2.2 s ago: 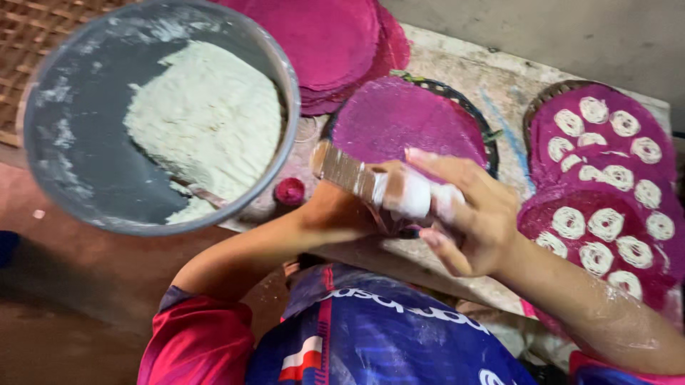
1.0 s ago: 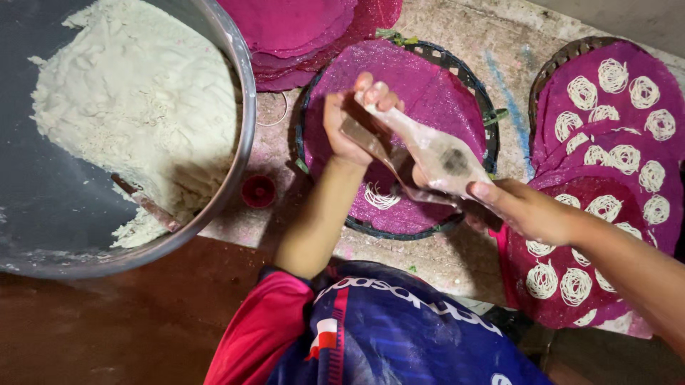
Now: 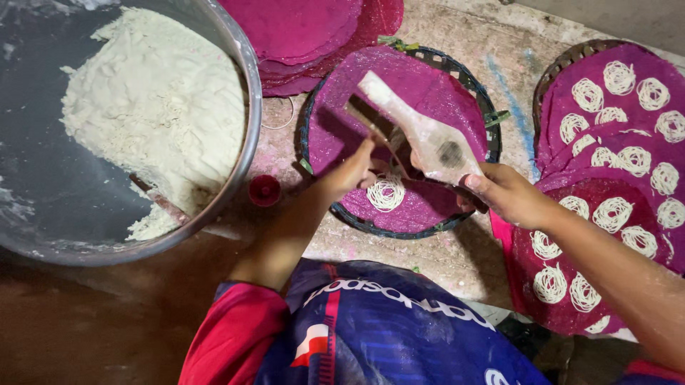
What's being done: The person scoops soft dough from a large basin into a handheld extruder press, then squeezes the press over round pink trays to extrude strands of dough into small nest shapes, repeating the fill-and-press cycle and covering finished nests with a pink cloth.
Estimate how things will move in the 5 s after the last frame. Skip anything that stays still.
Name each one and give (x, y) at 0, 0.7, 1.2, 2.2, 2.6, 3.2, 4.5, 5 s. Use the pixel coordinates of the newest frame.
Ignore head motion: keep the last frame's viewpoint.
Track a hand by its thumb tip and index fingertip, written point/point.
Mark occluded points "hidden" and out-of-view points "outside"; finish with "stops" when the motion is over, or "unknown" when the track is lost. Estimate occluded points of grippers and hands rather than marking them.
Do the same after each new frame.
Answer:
wooden dough extruder press: (437, 153) (479, 169) (470, 157) (494, 150) (492, 135) (479, 119) (475, 110) (470, 83)
left hand: (369, 136)/(387, 142) (391, 78)/(422, 90) (391, 78)/(411, 89) (411, 138)/(412, 128) (404, 48)/(432, 68) (399, 34)/(424, 58) (394, 18)/(425, 36) (378, 11)/(403, 36)
right hand: (473, 176)/(459, 188) (515, 192)/(500, 225) (506, 183)/(501, 216) (525, 180)/(507, 199) (526, 158)/(515, 194) (512, 139)/(510, 172) (510, 126)/(504, 164) (498, 99)/(501, 112)

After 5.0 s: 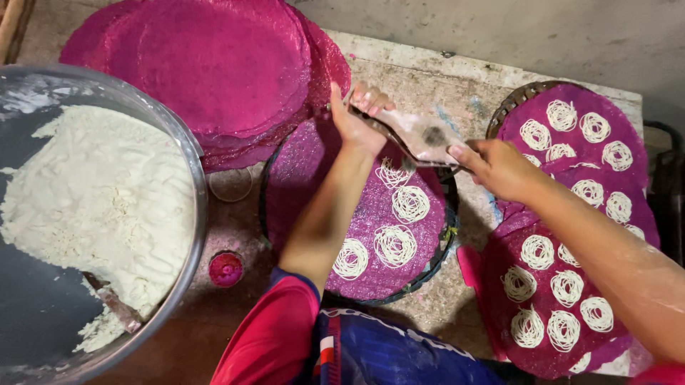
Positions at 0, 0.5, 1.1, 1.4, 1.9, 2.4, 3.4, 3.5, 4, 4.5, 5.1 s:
wooden dough extruder press: (423, 137) (424, 126) (437, 113) (373, 155) outside (133, 256) (16, 257) (1, 266) outside outside (88, 242)
metal dough spoon: (113, 303) (113, 303) (113, 303) (113, 303) (113, 303) (113, 303) (113, 303) (113, 303) (203, 240) (181, 304) (104, 227)
left hand: (326, 78)/(353, 100) (336, 69)/(359, 84) (386, 122)/(387, 106) (396, 193)/(399, 168) outside (134, 282)/(154, 276) (44, 251)/outside (34, 256)/outside (19, 260)/outside (21, 254)/outside (113, 257)/(56, 212)
right hand: (451, 151)/(458, 158) (453, 139)/(462, 151) (456, 134)/(457, 139) (416, 200)/(430, 175) outside/(253, 354) (165, 206)/(136, 212) (21, 287)/outside (99, 277)/(72, 264) (223, 243)/(218, 232) (196, 326)/(187, 302) (139, 231)/(142, 217)

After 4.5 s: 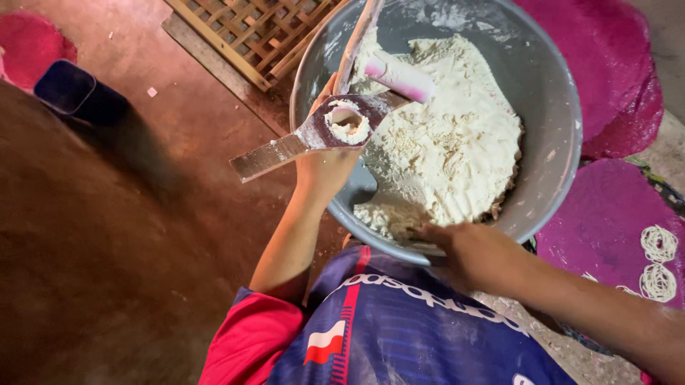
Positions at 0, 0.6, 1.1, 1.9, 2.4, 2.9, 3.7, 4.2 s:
wooden dough extruder press: (345, 120) (417, 150) (388, 142) (374, 87) (402, 134) (391, 133) (373, 96) (391, 96)
metal dough spoon: (420, 237) (472, 153) (460, 166) (451, 126) (456, 138) (452, 157) (449, 135) hidden
left hand: (367, 127)/(350, 94) (422, 172)/(419, 114) (392, 161)/(393, 113) (378, 105)/(374, 59) (406, 150)/(407, 108) (404, 161)/(407, 114) (379, 115)/(340, 39) (385, 149)/(390, 133)
right hand: (436, 264)/(426, 239) (500, 172)/(487, 159) (497, 187)/(480, 162) (453, 157)/(451, 130) (466, 163)/(453, 145) (480, 178)/(474, 162) (444, 159)/(439, 132) (474, 173)/(475, 123)

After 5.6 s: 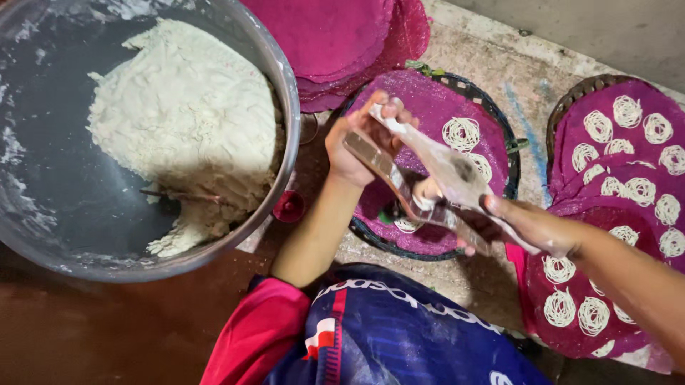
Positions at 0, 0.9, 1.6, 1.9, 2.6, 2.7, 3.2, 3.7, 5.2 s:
wooden dough extruder press: (441, 187) (424, 158) (433, 136) (454, 174) (471, 152) (466, 145) (470, 138) (483, 137) (415, 164)
left hand: (347, 118)/(380, 102) (332, 97)/(347, 98) (356, 151)/(360, 137) (361, 109)/(402, 97) (398, 77)/(412, 93) (392, 69)/(408, 85) (398, 62)/(423, 78) (407, 125)/(407, 115) (323, 96)/(348, 117)
right hand: (491, 199)/(458, 225) (456, 178)/(462, 215) (465, 167)/(452, 186) (498, 196)/(468, 227) (503, 178)/(498, 206) (496, 174)/(490, 198) (500, 166)/(495, 196) (507, 169)/(491, 186) (446, 184)/(456, 213)

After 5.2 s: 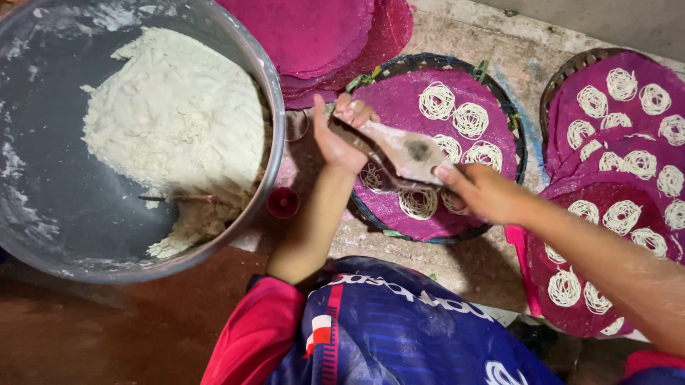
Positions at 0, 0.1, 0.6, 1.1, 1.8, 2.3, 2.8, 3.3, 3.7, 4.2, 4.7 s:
wooden dough extruder press: (407, 153) (410, 143) (409, 136) (405, 134) (427, 115) (418, 107) (429, 101) (446, 89) (331, 197) (206, 295) (168, 182)
left hand: (311, 92)/(337, 111) (313, 84)/(339, 104) (319, 82)/(342, 97) (350, 124)/(371, 133) (355, 50)/(365, 73) (356, 46)/(359, 69) (361, 46)/(381, 57) (394, 94)/(390, 80) (427, 203)/(413, 210) (181, 302)/(198, 283) (200, 221)/(200, 204)
right hand: (439, 171)/(452, 199) (439, 162)/(454, 186) (441, 155)/(454, 175) (437, 154)/(434, 164) (461, 133)/(467, 156) (450, 124)/(456, 137) (461, 120)/(476, 136) (465, 118)/(476, 110) (424, 221)/(459, 164) (313, 297)/(333, 259) (228, 115)/(191, 99)

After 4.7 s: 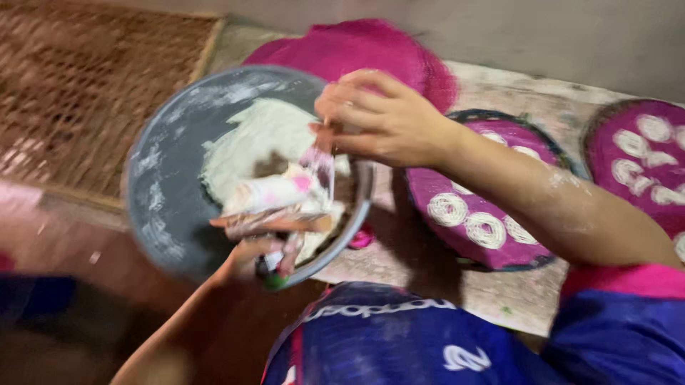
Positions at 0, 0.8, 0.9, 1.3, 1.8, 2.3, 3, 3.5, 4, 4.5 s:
wooden dough extruder press: (280, 209) (199, 228) (199, 228) (199, 224) (261, 218) (247, 209) (229, 201) (199, 178) (227, 182) (222, 203)
metal dough spoon: hidden (290, 211) (291, 205) (305, 239) (268, 200) (231, 216) (242, 212) (283, 205) (298, 190) (231, 216)
left hand: (287, 250)/(287, 235) (228, 223)/(205, 207) (229, 223)/(207, 207) (226, 218)/(201, 200) (275, 220)/(254, 193) (267, 220)/(251, 189) (252, 208)/(216, 175) (221, 187)/(182, 158) (230, 188)/(199, 159) (248, 215)/(225, 177)
right hand: (349, 148)/(330, 135) (330, 204)/(329, 199) (346, 203)/(330, 195) (360, 231)/(324, 230) (324, 192)/(317, 185) (309, 204)/(283, 192) (321, 198)/(297, 186) (313, 203)/(300, 187) (314, 186)/(316, 184) (318, 201)/(308, 192)

